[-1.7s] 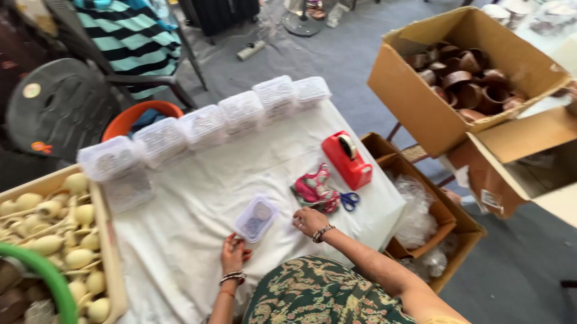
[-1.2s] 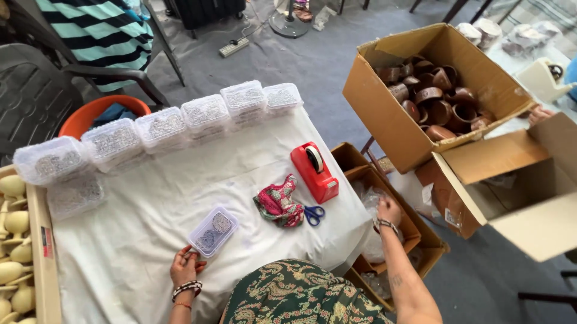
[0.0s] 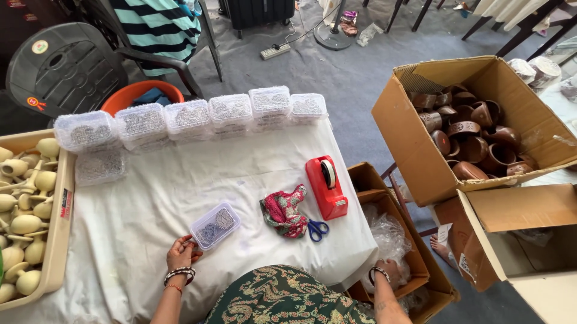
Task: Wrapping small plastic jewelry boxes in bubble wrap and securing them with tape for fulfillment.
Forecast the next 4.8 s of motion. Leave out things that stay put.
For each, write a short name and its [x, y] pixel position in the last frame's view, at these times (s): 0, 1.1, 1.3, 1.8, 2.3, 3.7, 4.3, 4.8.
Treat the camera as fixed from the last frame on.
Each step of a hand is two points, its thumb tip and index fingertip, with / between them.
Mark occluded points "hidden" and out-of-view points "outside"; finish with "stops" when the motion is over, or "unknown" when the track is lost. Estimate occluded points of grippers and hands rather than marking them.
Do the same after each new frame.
clear plastic bag: hidden [384, 240] [394, 235] [342, 202] [242, 204] [180, 197] [193, 198] [194, 199]
clear plastic bag: hidden [383, 246] [385, 241] [341, 205] [267, 222] [384, 228] [376, 234] [377, 238]
left hand: [192, 243]/[192, 236] [190, 238]/[190, 230] [191, 236]/[191, 229] [255, 226]/[250, 202] [233, 200]/[236, 208] [176, 192]/[185, 193] [185, 195]/[183, 199] [187, 197]/[186, 206]
right hand: [381, 260]/[387, 260] [401, 241]/[396, 245] [429, 223]/[424, 225] [369, 189]/[362, 197] [276, 241]/[289, 203] [400, 223]/[408, 221] [347, 257]/[352, 252] [351, 271]/[358, 265]

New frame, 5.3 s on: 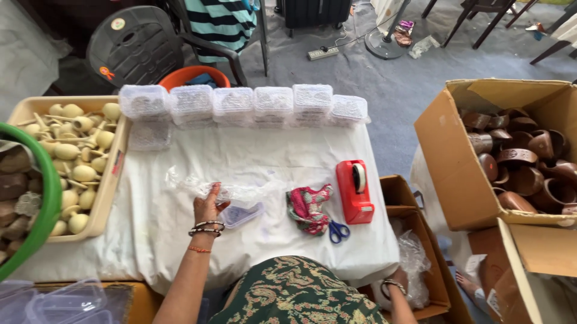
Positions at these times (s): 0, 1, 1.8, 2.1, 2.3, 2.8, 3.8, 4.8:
clear plastic bag: [224, 188] [257, 191] [254, 212] [251, 208] [249, 209] [263, 201] [246, 199] [264, 199]
clear plastic bag: [410, 265] [396, 273] stops
left hand: [217, 184]/[215, 188] [230, 198]/[232, 195] [232, 212]/[239, 197] [221, 194]/[223, 195] [219, 196]/[220, 195] [221, 177]/[227, 177] [243, 195]/[243, 202] [223, 188]/[240, 176]
right hand: [386, 275]/[397, 267] [295, 190]/[292, 190] [271, 199]/[269, 188] [284, 189]/[280, 190] [288, 186]/[282, 187] [299, 178]/[289, 183] [242, 202]/[250, 193] [286, 179]/[283, 177]

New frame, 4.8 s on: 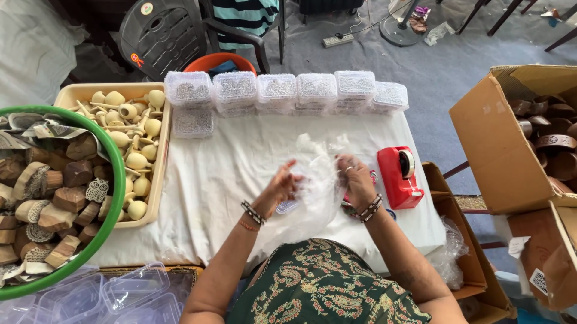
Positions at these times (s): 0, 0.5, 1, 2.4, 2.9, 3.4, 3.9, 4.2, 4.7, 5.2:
small clear plastic jewelry box: [290, 197] [290, 197] [290, 197] [290, 197] [290, 197] [290, 194] [321, 180] [338, 183] stops
clear plastic bag: [319, 180] [319, 178] [213, 182] [269, 190] [283, 195] [263, 191] [265, 189] [284, 186] [283, 191] [276, 194]
left hand: [285, 169]/[293, 158] [280, 188]/[289, 186] [197, 168]/[206, 162] [245, 170]/[245, 161] [276, 172]/[270, 161] [266, 223]/[251, 201] [286, 227]/[281, 200] [302, 221]/[302, 199] [278, 198]/[271, 198] [246, 195]/[242, 194]
right hand: [339, 161]/[335, 159] [365, 156]/[361, 153] [351, 179]/[346, 179] [299, 200]/[298, 196] [304, 193]/[301, 195] [299, 201]/[294, 173] [314, 194]/[337, 178] [316, 190]/[314, 182] [297, 218]/[289, 201] [296, 219]/[288, 201]

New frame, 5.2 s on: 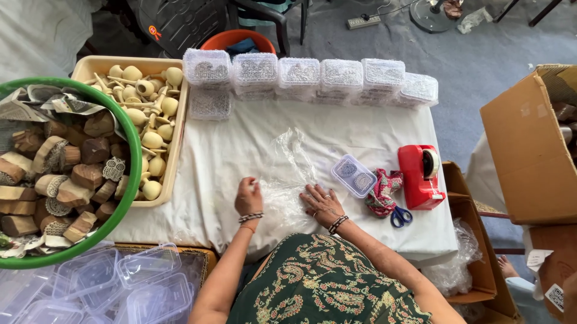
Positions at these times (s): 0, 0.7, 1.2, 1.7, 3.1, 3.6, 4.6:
left hand: [258, 184]/[254, 181] [283, 211]/[284, 206] [259, 226]/[256, 221] [288, 214]/[284, 187] [306, 219]/[301, 195] [301, 214]/[298, 190] [302, 184]/[300, 164]
right hand: [307, 211]/[301, 193] [304, 206]/[300, 187] [305, 207]/[299, 188] [295, 223]/[293, 209] [312, 154]/[313, 156] [305, 165]/[310, 151] [303, 209]/[308, 187]

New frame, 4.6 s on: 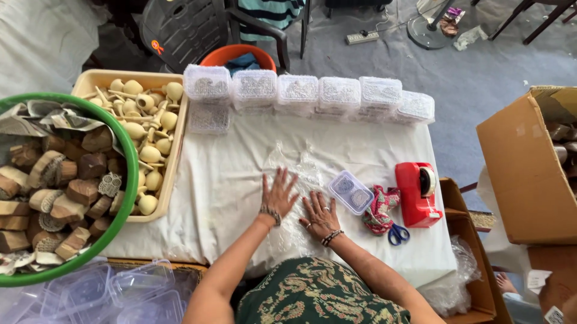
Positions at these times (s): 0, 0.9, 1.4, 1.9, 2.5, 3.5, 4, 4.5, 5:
small clear plastic jewelry box: [351, 193] [353, 190] [352, 183] [299, 193] [302, 192] [299, 194] [299, 194] [298, 194] [303, 192]
clear plastic bag: [293, 198] [305, 185] [300, 191] [300, 191] [300, 191] [300, 191] [302, 188] [301, 189] [305, 192]
left hand: [299, 193]/[297, 174] [319, 200]/[313, 175] [304, 226]/[301, 209] [272, 184]/[286, 181] [299, 189]/[284, 175] [273, 204]/[254, 191] [293, 194]/[291, 191] [315, 209]/[291, 189] [306, 207]/[295, 188]
right hand: [300, 218]/[305, 197] [344, 217]/[352, 183] [344, 197]/[357, 178] [302, 206]/[309, 188] [318, 194]/[315, 194] [336, 198]/[344, 197] [308, 198]/[308, 196] [312, 198]/[305, 194] [314, 191]/[312, 190]

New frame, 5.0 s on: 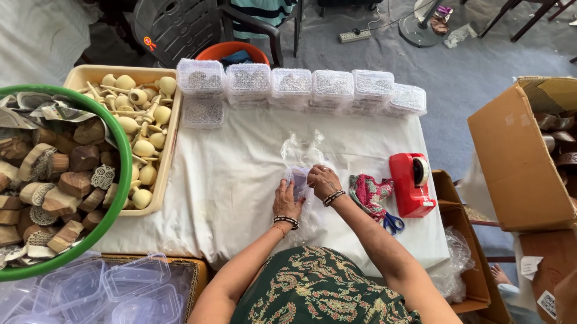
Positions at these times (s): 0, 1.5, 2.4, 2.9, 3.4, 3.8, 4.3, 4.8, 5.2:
left hand: [303, 199]/[292, 180] [300, 196]/[296, 184] [301, 195]/[297, 185] [302, 194]/[298, 185] [272, 210]/[258, 182] [225, 199]/[226, 193] [264, 202]/[258, 205] [302, 194]/[295, 174] [305, 197]/[301, 184]
right hand: [311, 183]/[309, 182] [312, 190]/[304, 180] [329, 170]/[323, 172] [307, 195]/[302, 171] [308, 195]/[300, 178] stops

